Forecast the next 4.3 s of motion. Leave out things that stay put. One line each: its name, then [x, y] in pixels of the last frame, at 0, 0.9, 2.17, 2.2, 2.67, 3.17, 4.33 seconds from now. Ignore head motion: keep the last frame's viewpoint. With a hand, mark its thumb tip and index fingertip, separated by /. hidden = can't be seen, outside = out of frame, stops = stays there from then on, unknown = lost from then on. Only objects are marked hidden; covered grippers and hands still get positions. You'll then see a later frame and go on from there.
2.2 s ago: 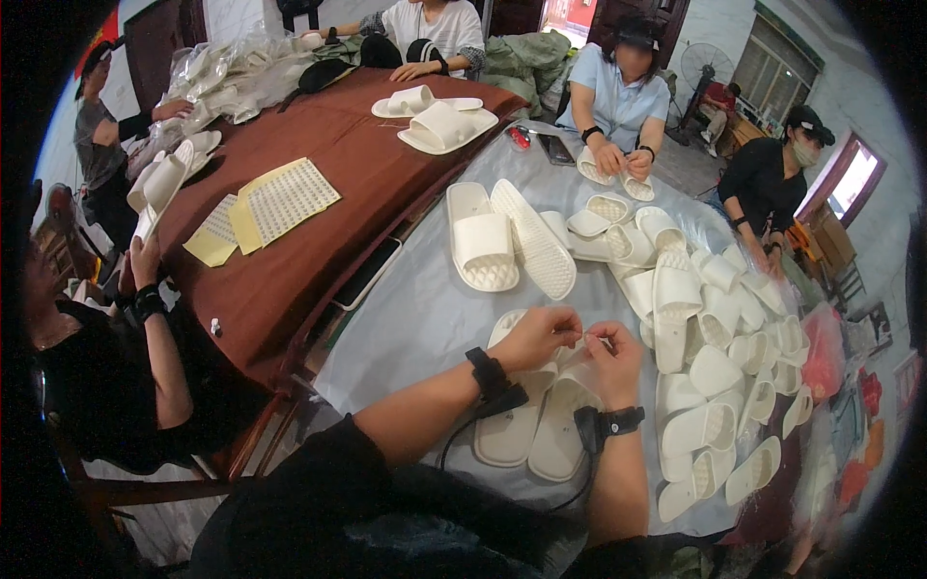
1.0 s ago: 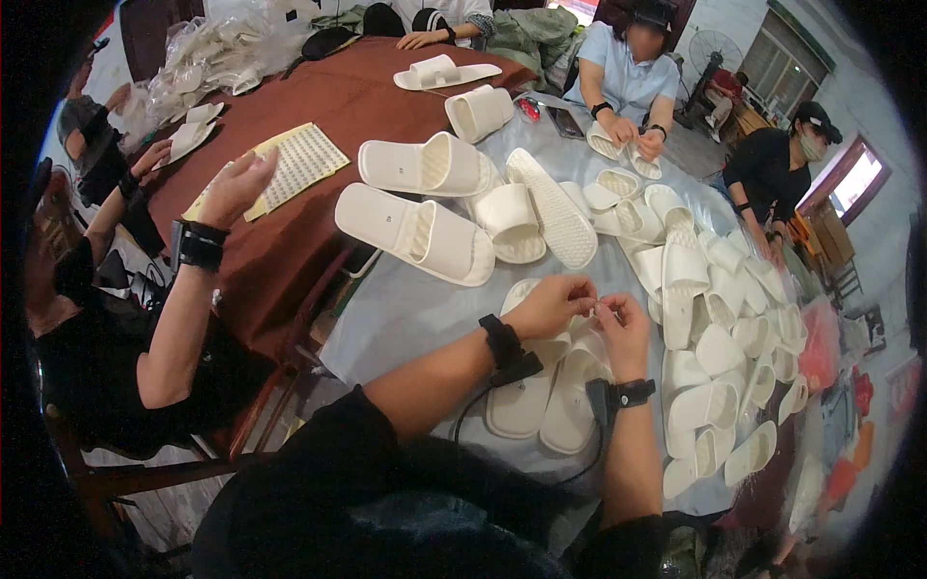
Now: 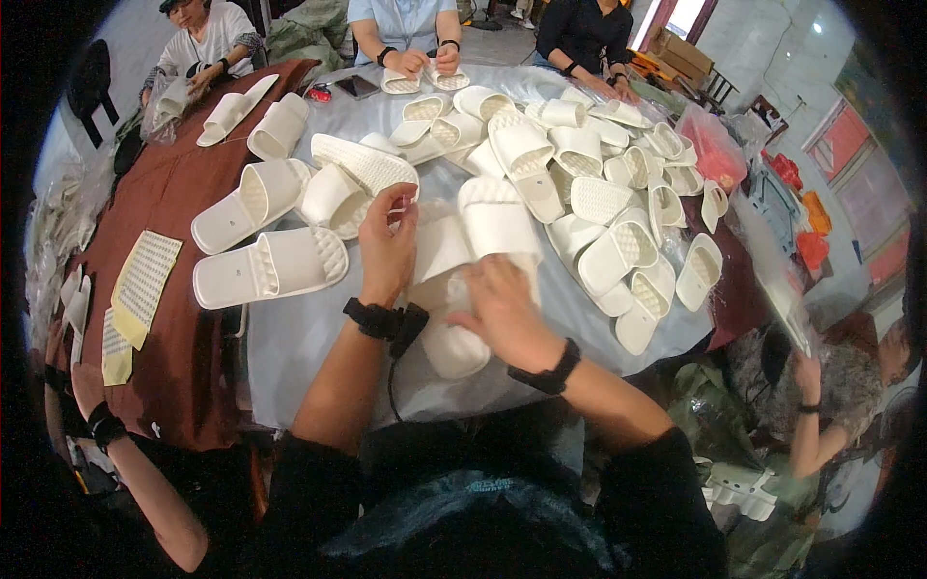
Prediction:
white slide slipper: [501, 249] [638, 183] [638, 183] [638, 183] [638, 183] [638, 183] hidden
white slide slipper: [271, 266] [317, 276] [397, 326] [397, 326] [384, 330] [332, 323] [402, 319]
white slide slipper: [253, 204] [253, 204] [464, 275] [465, 276] [436, 299] [415, 335] [461, 310]
left hand: [409, 206]/[410, 190] [375, 269]/[373, 261] [497, 337]/[515, 310] [493, 338]/[512, 309] [390, 332]/[389, 285] [334, 349]/[290, 299] [363, 254]/[371, 235]
right hand: [453, 317]/[465, 269] [567, 252]/[565, 223] [504, 319]/[499, 271] [502, 319]/[498, 274] [466, 324]/[480, 258] [410, 352]/[385, 317] [500, 366]/[508, 337]

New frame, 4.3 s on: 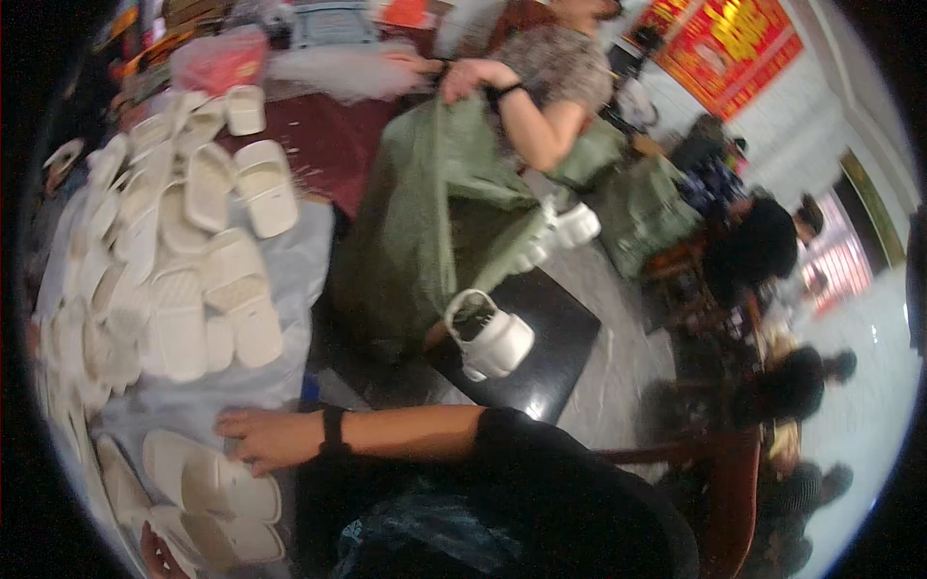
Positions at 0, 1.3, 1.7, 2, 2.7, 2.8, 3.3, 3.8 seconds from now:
white slide slipper: [210, 475] [195, 493] stops
left hand: [166, 558]/[149, 541] [193, 532]/[149, 501] [197, 510]/[150, 484] [196, 506]/[145, 476] [190, 512]/[142, 484] [192, 516]/[144, 488] [174, 530]/[138, 505] [173, 509]/[136, 483]
right hand: [259, 485]/[232, 466] [275, 510]/[223, 497] [278, 502]/[228, 490] [272, 486]/[230, 481] [275, 267]/[274, 257] [280, 229]/[282, 218] [239, 237]/[243, 236] [254, 200]/[258, 194]

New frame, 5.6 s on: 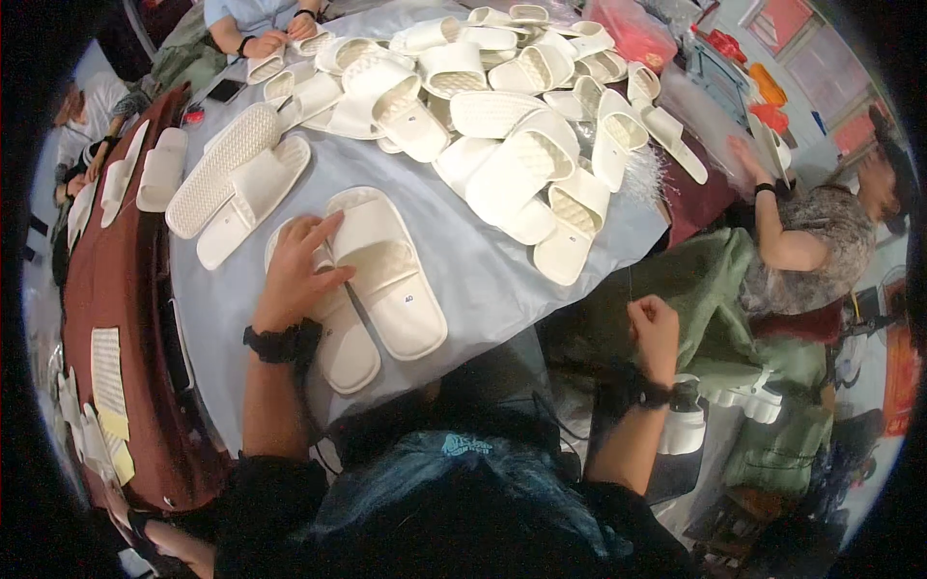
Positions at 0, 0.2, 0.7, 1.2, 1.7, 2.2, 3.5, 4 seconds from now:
white slide slipper: [385, 272] [385, 272] [385, 272] [385, 272] [385, 272] [378, 265] [365, 274] [365, 274]
thin clear plastic tie: [630, 282] [637, 309] [594, 370] [500, 399] [406, 418] [425, 385] [425, 391] [396, 377]
left hand: [345, 275]/[336, 217] [348, 268]/[339, 212] [347, 267]/[343, 206] [449, 405]/[453, 382] [398, 457]/[383, 444] [400, 410]/[401, 388] [400, 417]/[398, 395] [380, 405]/[375, 385]
right hand: [631, 305]/[632, 314] [640, 348]/[642, 356] [612, 422]/[619, 423] [549, 416]/[553, 406] [482, 281]/[484, 273] [418, 298]/[403, 289] [451, 387]/[443, 375] [421, 375]/[411, 365]

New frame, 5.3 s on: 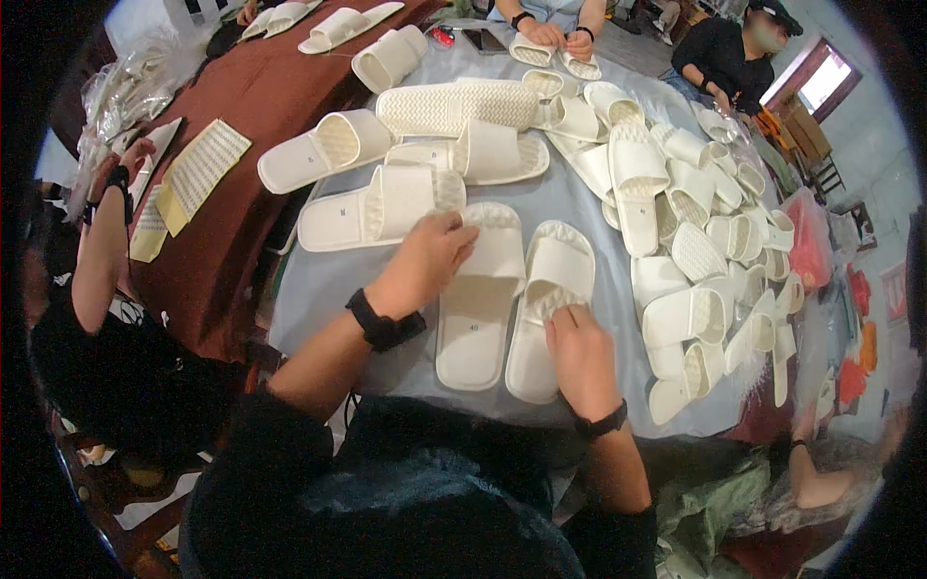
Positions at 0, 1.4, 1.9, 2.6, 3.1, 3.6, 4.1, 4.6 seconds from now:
thin clear plastic tie: [510, 278] hidden [578, 208] [545, 222] [548, 238] [538, 245] stops
left hand: [468, 248]/[473, 232] [562, 215]/[571, 215] [548, 197]/[547, 193] [522, 199]/[524, 187] [533, 234]/[535, 228] [531, 240]/[531, 235] stops
right hand: [557, 326]/[561, 326] [556, 324]/[555, 316] [594, 228]/[600, 214] [565, 223]/[564, 220] [565, 223]/[563, 224] [547, 227]/[551, 229] [546, 230]/[550, 231] [552, 229]/[555, 224]

